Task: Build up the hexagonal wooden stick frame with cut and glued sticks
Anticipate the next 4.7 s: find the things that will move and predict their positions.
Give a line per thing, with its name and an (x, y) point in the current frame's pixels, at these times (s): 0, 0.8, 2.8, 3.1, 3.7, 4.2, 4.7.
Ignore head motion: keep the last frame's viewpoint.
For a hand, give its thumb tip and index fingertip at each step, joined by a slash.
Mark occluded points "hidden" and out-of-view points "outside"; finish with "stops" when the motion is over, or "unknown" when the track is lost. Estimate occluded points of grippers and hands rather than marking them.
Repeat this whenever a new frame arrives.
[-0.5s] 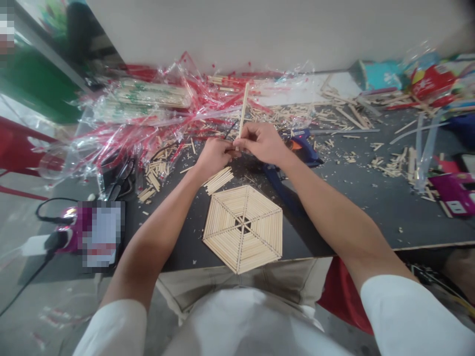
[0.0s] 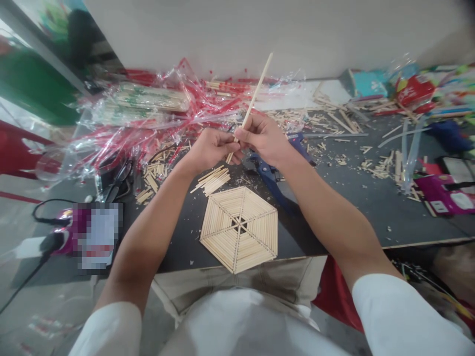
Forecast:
blue hand cutter: (271, 181) (267, 172) (260, 168) (264, 176) (268, 182) stops
long wooden stick: (253, 100) (236, 129) hidden hidden hidden (257, 73) (286, 67)
short wooden stick: (231, 156) (219, 161) hidden hidden (210, 155) (216, 136) (223, 136)
left hand: (240, 147)/(241, 154) (232, 157)/(230, 161) (202, 169)/(196, 172) unknown
right hand: (225, 128)/(244, 137) (281, 183)/(278, 164) (257, 172)/(273, 176) (261, 178)/(274, 174) (247, 111)/(247, 110) (257, 91)/(260, 86) (275, 102)/(280, 96)

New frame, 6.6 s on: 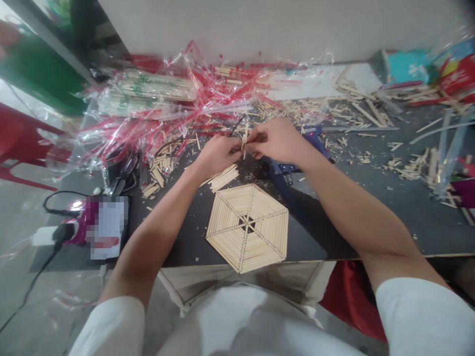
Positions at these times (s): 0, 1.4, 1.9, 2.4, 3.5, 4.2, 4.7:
blue hand cutter: (284, 181) (284, 181) (284, 181) (284, 179) (269, 158) (268, 156) (270, 145)
long wooden stick: (246, 136) (244, 134) (253, 124) (239, 136) (240, 153) (238, 152) (238, 147)
short wooden stick: (243, 144) hidden (238, 148) (233, 143) (232, 161) (229, 160) (230, 157)
left hand: (238, 153)/(236, 159) (241, 150)/(236, 156) (248, 140)/(251, 148) (240, 146)/(237, 153) (244, 158)/(240, 166) stops
right hand: (239, 151)/(246, 151) (231, 139)/(248, 143) (236, 122)/(256, 131) (280, 198)/(290, 164) (263, 168)/(274, 176) (262, 167)/(277, 178) (276, 149)/(283, 177)

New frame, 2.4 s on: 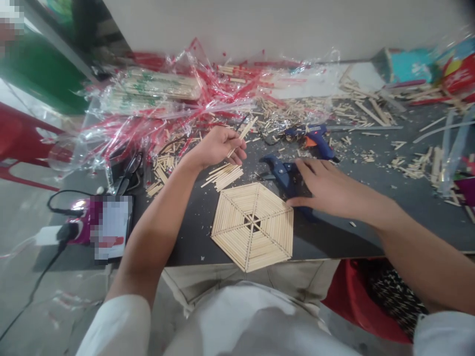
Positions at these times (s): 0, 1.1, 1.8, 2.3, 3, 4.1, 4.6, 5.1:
blue hand cutter: (288, 178) (274, 156) (274, 155) (277, 144) (274, 163) (303, 185) stops
long wooden stick: (244, 134) (245, 152) (243, 150) (243, 146) hidden hidden hidden hidden
long wooden stick: hidden hidden hidden hidden (237, 145) (248, 144) (248, 134) (253, 124)
short wooden stick: (237, 141) (237, 160) (234, 159) (235, 156) (217, 132) hidden (227, 140) hidden
left hand: (245, 145)/(242, 152) (249, 157)/(244, 165) (250, 155)/(244, 164) (248, 154)/(243, 164) (207, 145)/(213, 149) (221, 158)/(216, 161) (222, 149)/(220, 152) (228, 144)/(226, 149)
right hand: (284, 196)/(294, 163) (268, 167)/(279, 174) (267, 165)/(283, 176) (282, 147)/(288, 175) (272, 171)/(290, 169) unknown

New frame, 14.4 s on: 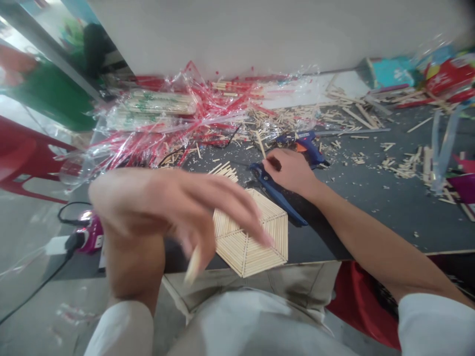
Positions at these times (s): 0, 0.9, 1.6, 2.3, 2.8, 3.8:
blue hand cutter: (275, 191) (275, 191) (275, 191) (275, 191) (272, 182) (264, 171)
long wooden stick: (261, 145) (241, 143) (241, 148) (240, 146) (234, 148) (237, 167)
short wooden stick: (193, 265) hidden hidden (235, 161) (230, 159) (231, 176)
left hand: (239, 227)/(206, 233) (239, 155)/(240, 160) (239, 158)/(236, 163) (245, 156)/(243, 162) (240, 154)/(238, 159) (241, 178)/(239, 180)
right hand: (265, 162)/(267, 166) (240, 145)/(243, 145) (238, 151)/(242, 152) (250, 155)/(255, 152) (284, 195)/(285, 172) (268, 184)/(280, 185)

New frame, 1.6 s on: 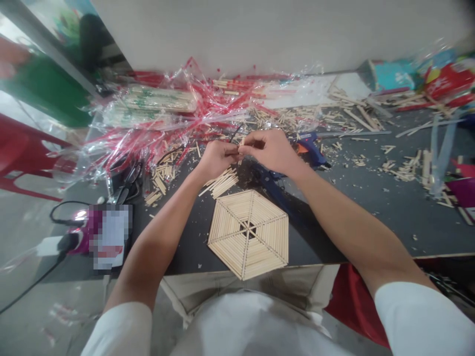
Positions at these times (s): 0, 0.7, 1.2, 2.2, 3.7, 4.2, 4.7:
blue hand cutter: (271, 184) (271, 184) (274, 184) (267, 172) (290, 171) (302, 181) (304, 178)
long wooden stick: (242, 147) (241, 145) (235, 147) (238, 167) hidden hidden hidden
short wooden stick: hidden (236, 160) (231, 159) (231, 176) (209, 156) (195, 159) hidden
left hand: (240, 158)/(237, 163) (246, 156)/(244, 162) (241, 154)/(239, 159) (242, 179)/(240, 180) (204, 163)/(205, 172) (193, 170)/(203, 167) (218, 199)/(215, 197)
right hand: (239, 150)/(243, 152) (251, 155)/(256, 152) (284, 196)/(286, 173) (269, 185)/(282, 187) (288, 176)/(297, 172) (305, 189)/(321, 170) (305, 187)/(323, 169)

